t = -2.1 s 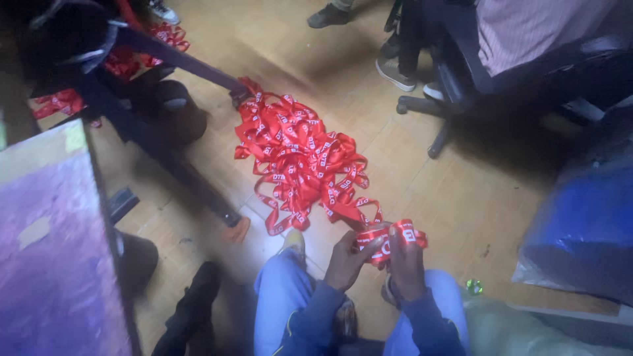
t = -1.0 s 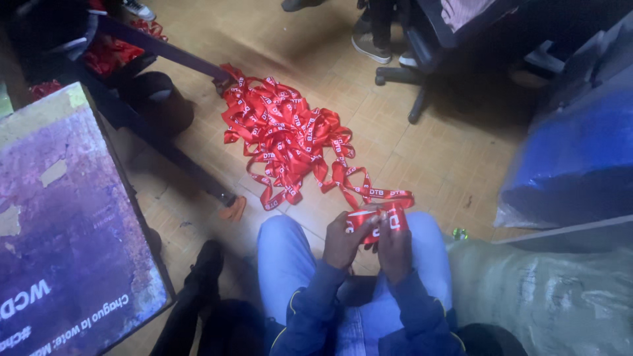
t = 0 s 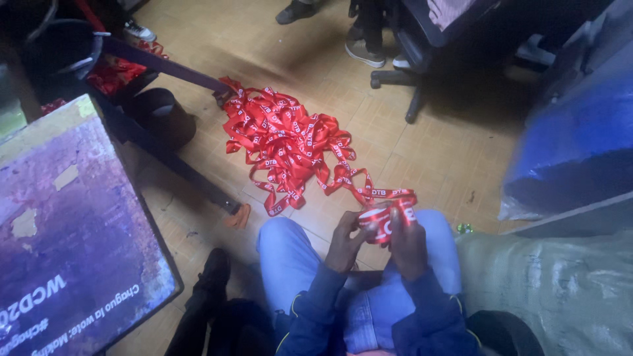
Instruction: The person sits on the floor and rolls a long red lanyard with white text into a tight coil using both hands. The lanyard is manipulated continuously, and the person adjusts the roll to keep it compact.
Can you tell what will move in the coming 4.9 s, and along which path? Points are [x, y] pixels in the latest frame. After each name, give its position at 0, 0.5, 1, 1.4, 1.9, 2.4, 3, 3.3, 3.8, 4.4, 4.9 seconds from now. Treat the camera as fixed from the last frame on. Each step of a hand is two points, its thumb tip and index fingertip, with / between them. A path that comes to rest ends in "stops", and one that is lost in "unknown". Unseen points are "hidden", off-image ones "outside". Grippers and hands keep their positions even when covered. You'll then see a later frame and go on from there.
left hand: [374, 221]/[370, 223] [376, 213]/[380, 221] [374, 204]/[375, 220] [387, 222]/[373, 218] [382, 223]/[363, 222] [385, 225]/[368, 221] [391, 223]/[368, 215] [385, 224]/[388, 214] [387, 222]/[366, 205] [375, 222]/[372, 217] [389, 222]/[366, 218]
right hand: [396, 209]/[390, 229] [396, 206]/[383, 230] [401, 205]/[395, 213] [399, 199]/[386, 210] [386, 214]/[385, 203] [393, 207]/[384, 233] [387, 213]/[393, 202] [396, 211]/[388, 222] [396, 202]/[382, 196] [380, 205]/[375, 201] [394, 204]/[382, 209]

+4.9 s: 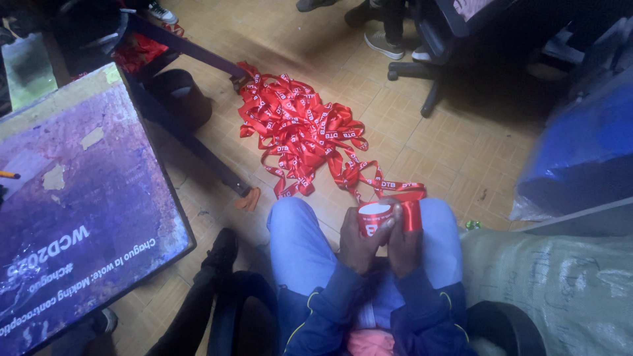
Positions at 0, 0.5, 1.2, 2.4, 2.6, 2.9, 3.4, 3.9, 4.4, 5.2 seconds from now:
left hand: [393, 220]/[370, 216] [390, 221]/[372, 217] [397, 223]/[389, 213] [387, 217]/[388, 216] [396, 222]/[377, 221] [388, 215]/[390, 218] [395, 222]/[385, 218] [391, 220]/[382, 215] [390, 219]/[375, 215] [388, 218]/[386, 222]
right hand: [398, 202]/[387, 208] [403, 206]/[395, 202] [406, 200]/[396, 220] [400, 204]/[388, 212] [399, 208]/[400, 216] [405, 200]/[391, 218] [407, 203]/[394, 212] [386, 211]/[388, 197] [396, 201]/[384, 222] [403, 200]/[388, 204]

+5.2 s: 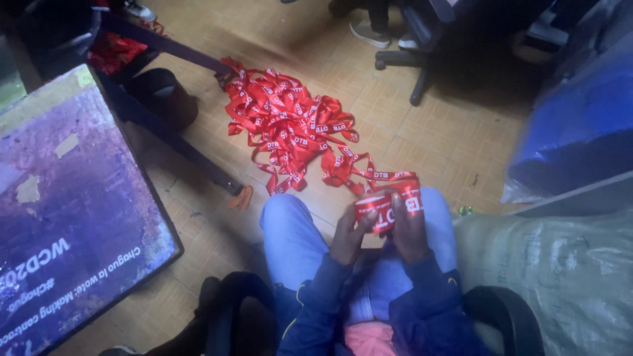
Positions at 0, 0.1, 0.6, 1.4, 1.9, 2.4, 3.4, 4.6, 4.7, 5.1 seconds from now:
left hand: [381, 211]/[379, 215] [383, 215]/[370, 220] [386, 215]/[381, 210] [387, 212]/[369, 206] [385, 214]/[371, 202] [386, 221]/[369, 202] [379, 221]/[365, 205] [381, 209]/[369, 199] [386, 215]/[365, 204] [381, 202]/[377, 192]
right hand: [395, 192]/[380, 197] [397, 196]/[385, 205] [402, 192]/[392, 199] [399, 196]/[385, 192] [391, 197]/[390, 205] [391, 197]/[381, 211] [391, 216]/[390, 203] [379, 195]/[375, 197] [377, 196]/[373, 198] [391, 184]/[389, 187]

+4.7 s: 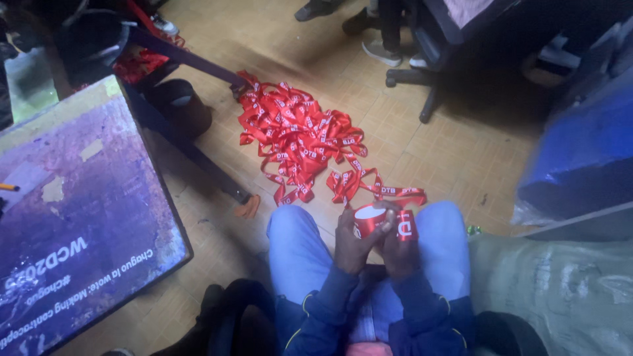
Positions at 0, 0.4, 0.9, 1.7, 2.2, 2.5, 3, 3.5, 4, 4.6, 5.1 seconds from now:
left hand: [390, 227]/[369, 215] [385, 213]/[381, 203] [381, 214]/[375, 208] [376, 223]/[376, 209] [380, 224]/[373, 218] [378, 225]/[370, 224] [379, 229]/[372, 222] [377, 228]/[376, 215] [383, 231]/[379, 223] [389, 224]/[378, 222] [385, 220]/[380, 211]
right hand: [381, 207]/[377, 208] [395, 196]/[393, 198] [390, 194]/[386, 197] [395, 205]/[380, 206] [397, 207]/[383, 206] [391, 219]/[395, 209] [391, 210]/[379, 208] [398, 207]/[381, 210] [393, 214]/[383, 208] [405, 215]/[401, 211] [396, 205]/[393, 202]

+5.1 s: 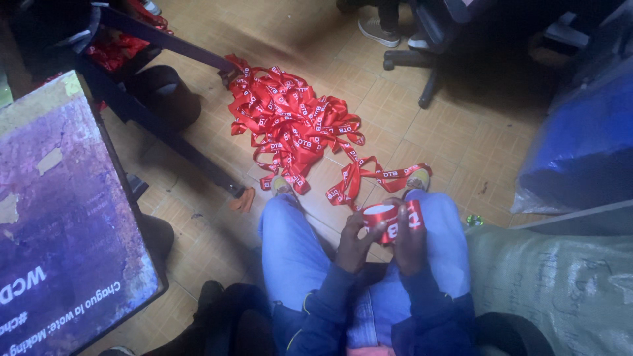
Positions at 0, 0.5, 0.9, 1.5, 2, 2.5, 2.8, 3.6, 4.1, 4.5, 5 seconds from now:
left hand: [386, 224]/[380, 212] [387, 227]/[382, 213] [389, 230]/[379, 213] [383, 228]/[379, 207] [380, 226]/[376, 210] [386, 231]/[374, 225] stops
right hand: [398, 206]/[394, 202] [403, 204]/[393, 212] [401, 204]/[390, 202] [398, 200]/[385, 212] [389, 200]/[382, 210] [396, 206]/[385, 205] [396, 204]/[385, 210] [397, 208]/[389, 210] [401, 201]/[388, 204] [404, 205]/[399, 205] [400, 209]/[394, 204]

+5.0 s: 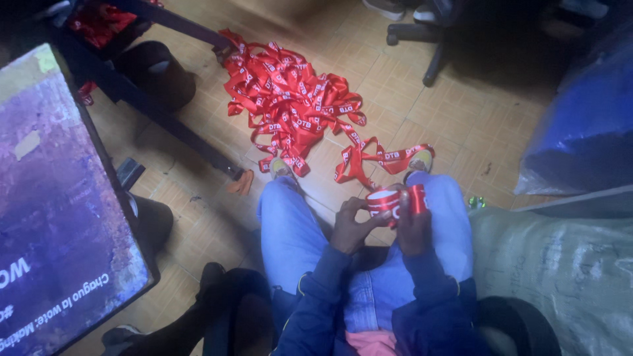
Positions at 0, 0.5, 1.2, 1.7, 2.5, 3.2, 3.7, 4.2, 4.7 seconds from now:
red lanyard with white text: [384, 205] [380, 204] [375, 206] [376, 205] [378, 207] [375, 208] [378, 214] stops
right hand: [401, 195]/[394, 190] [405, 191]/[395, 190] [396, 192]/[391, 198] [394, 192]/[396, 201] [392, 185]/[381, 196] [396, 193]/[391, 207] [390, 196]/[385, 213] [383, 188]/[376, 213] [380, 187]/[379, 201]

